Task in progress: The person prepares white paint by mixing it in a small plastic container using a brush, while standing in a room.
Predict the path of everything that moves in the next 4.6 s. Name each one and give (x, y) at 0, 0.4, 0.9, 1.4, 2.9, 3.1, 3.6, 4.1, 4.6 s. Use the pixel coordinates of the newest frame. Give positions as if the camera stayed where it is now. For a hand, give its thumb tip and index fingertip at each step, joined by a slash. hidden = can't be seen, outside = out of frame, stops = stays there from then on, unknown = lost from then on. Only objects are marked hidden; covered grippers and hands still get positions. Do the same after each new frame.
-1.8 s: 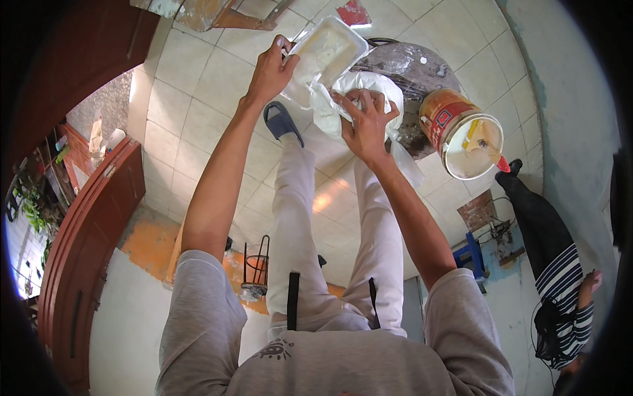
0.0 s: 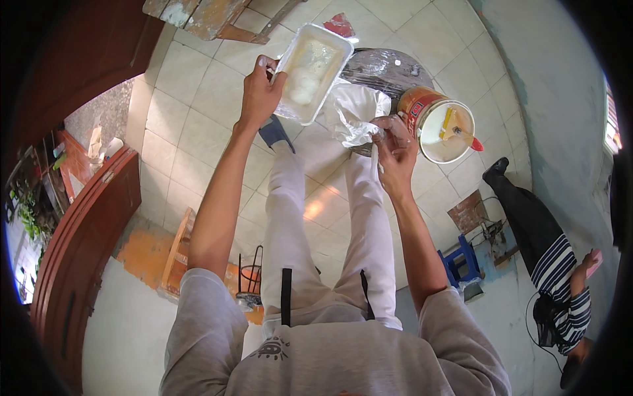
rectangular white plastic container: (312, 73) (303, 80) (302, 91) (336, 121) (383, 143) (385, 142) (391, 141) (412, 139) (429, 133)
white plastic bag of paint: (358, 113) (375, 116) (390, 123) stops
small clear plastic scoop cup: hidden hidden hidden hidden hidden (415, 110) (443, 121) (454, 179) (443, 192)
left hand: (284, 73)/(274, 69) (277, 83)/(269, 83) (277, 101)/(270, 100) (313, 139)/(306, 137) (360, 161)/(353, 157) (361, 160)/(354, 157) (369, 157)/(358, 155) (387, 153)/(374, 149) (400, 150)/(385, 144)
right hand: (373, 136)/(371, 128) (382, 136)/(384, 126) (376, 134)/(391, 119) (456, 156)/(461, 145) (408, 109)/(410, 96) (413, 117)/(413, 110) (439, 143)/(438, 135) (455, 209)/(459, 200) (453, 218)/(452, 207)

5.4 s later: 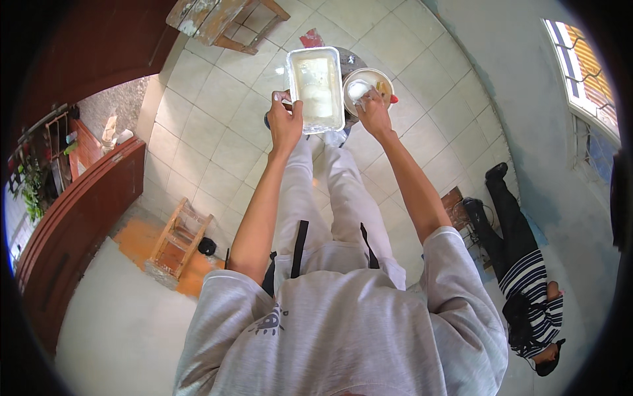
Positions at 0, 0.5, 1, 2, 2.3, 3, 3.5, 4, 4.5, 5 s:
rectangular white plastic container: (316, 89) (330, 86) (328, 90) (295, 100) (322, 116) (305, 120) (305, 95) (339, 55) (389, 40) (357, 51)
paintbrush with red-tipped handle: (385, 92) (385, 92) (385, 92) (378, 95) (379, 95) (379, 86) (510, 123) (453, 134) (465, 57) (429, 64)
left hand: (298, 102)/(292, 101) (307, 104)/(303, 98) (303, 108)/(295, 103) (291, 126)/(290, 111) (321, 145)/(318, 130) (301, 155)/(290, 135) (296, 137)/(257, 100) (350, 104)/(274, 72) (412, 97)/(310, 49) (368, 104)/(299, 61)
right hand: (358, 104)/(360, 98) (352, 118)/(368, 81) (352, 125)/(361, 73) (377, 110)/(382, 92) (374, 105)/(375, 97) (401, 83)/(396, 79) (597, 159)/(560, 128) (480, 146)/(472, 120) (476, 96)/(462, 51) (436, 93)/(425, 50)

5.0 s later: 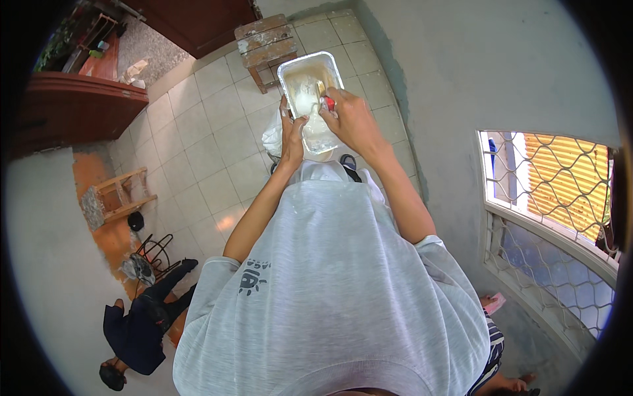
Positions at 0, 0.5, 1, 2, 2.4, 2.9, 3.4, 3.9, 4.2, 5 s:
rectangular white plastic container: (312, 99) (305, 104) (297, 106) (300, 111) (305, 112) (313, 111) (325, 111) (308, 105) (311, 114) (321, 128)
paintbrush with red-tipped handle: (323, 99) (318, 104) (325, 115) (325, 118) (329, 122) (327, 113) (309, 102) (319, 109) (322, 113) (332, 138)
left hand: (304, 117)/(289, 95) (302, 121)/(282, 99) (291, 124)/(284, 108) (275, 108)/(297, 101) (279, 105)/(309, 102) (286, 100)/(320, 100) (291, 100)/(323, 101) (274, 102)/(314, 97) (277, 106)/(315, 103) (296, 125)/(320, 124)
right hand: (323, 109)/(325, 96) (320, 114)/(323, 100) (333, 125)/(336, 104) (329, 129)/(336, 99) (333, 125)/(338, 113) (323, 112)/(328, 102) (306, 109)/(313, 97) (315, 112)/(322, 103) (319, 111)/(326, 102) (336, 141)/(342, 132)

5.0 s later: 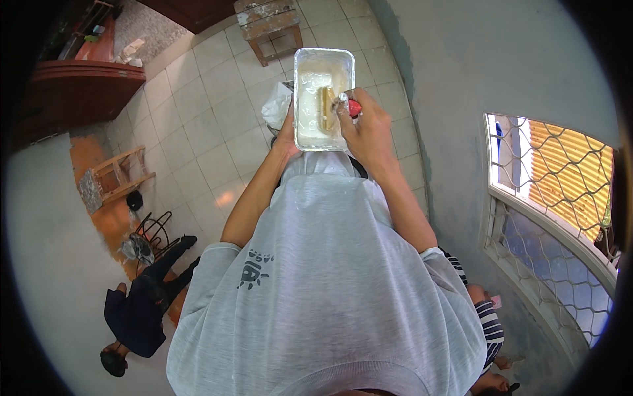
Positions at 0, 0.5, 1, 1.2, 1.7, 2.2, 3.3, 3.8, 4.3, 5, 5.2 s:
rectangular white plastic container: (323, 99) (332, 112) (314, 106) (314, 106) (330, 97) (323, 84) (314, 79) (307, 82) (324, 85) (319, 82) (304, 77)
paintbrush with red-tipped handle: (335, 108) (322, 112) (315, 124) (328, 97) (315, 97) (321, 102) (319, 92) (319, 88) (309, 68) (309, 68) (301, 93)
left hand: (297, 96)/(323, 95) (298, 109)/(321, 109) (294, 109)/(314, 106) (294, 109)/(313, 104) (297, 96)/(318, 94) (302, 87)/(321, 84) (289, 87)/(313, 83) (291, 89)/(310, 82) (290, 85)/(315, 82) (293, 87)/(313, 81) (286, 88)/(303, 81)
right hand: (340, 111)/(347, 102) (323, 118)/(327, 104) (316, 126)/(321, 114) (325, 105)/(332, 94) (309, 102)/(317, 95) (321, 97)/(328, 89) (316, 87)/(324, 82) (315, 85)/(321, 78) (305, 75)/(312, 68) (305, 66)/(313, 58) (297, 87)/(305, 80)

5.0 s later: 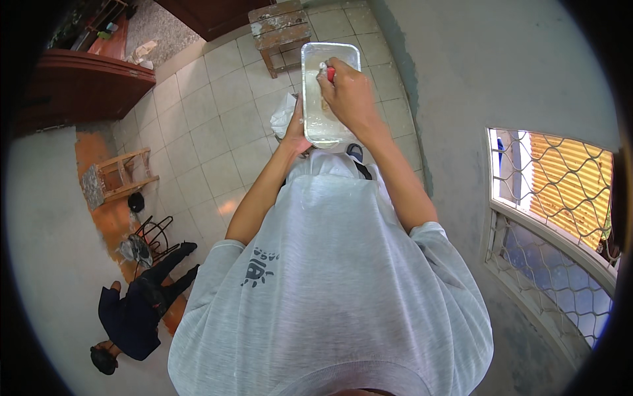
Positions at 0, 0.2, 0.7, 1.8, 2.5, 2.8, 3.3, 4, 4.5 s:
rectangular white plastic container: (331, 93) (317, 88) (324, 90) (326, 87) (320, 83) (333, 88) (321, 84) (332, 92) (318, 89)
paintbrush with red-tipped handle: (324, 77) (317, 101) (328, 80) (321, 89) (315, 94) (330, 75) (319, 93) (330, 80) (323, 99)
right hand: (321, 75)/(329, 69) (313, 95)/(320, 89) (325, 77)/(332, 72) (322, 86)/(328, 79) (319, 85)/(326, 80) (325, 78)/(332, 72) (323, 85)/(328, 79) (328, 84)/(335, 79) (322, 90)/(329, 86)

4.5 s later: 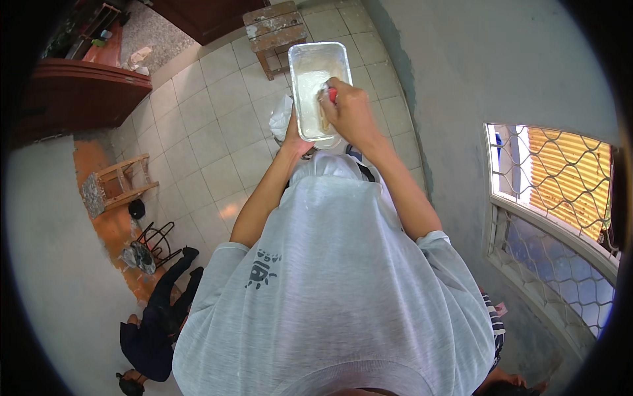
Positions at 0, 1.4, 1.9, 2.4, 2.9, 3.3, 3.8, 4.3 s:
rectangular white plastic container: (319, 90) (327, 89) (318, 90) (333, 89) (320, 84) (318, 84) (317, 84) (327, 90)
paintbrush with red-tipped handle: (325, 100) (314, 99) (331, 85) (324, 76) (319, 92) (315, 100) (332, 76) (322, 72)
right hand: (325, 92)/(331, 87) (316, 96)/(323, 89) (326, 89)/(333, 84) (321, 82)/(326, 77) (319, 86)/(326, 81) (316, 93)/(321, 87) (324, 76)/(331, 72) (317, 75)/(326, 72)

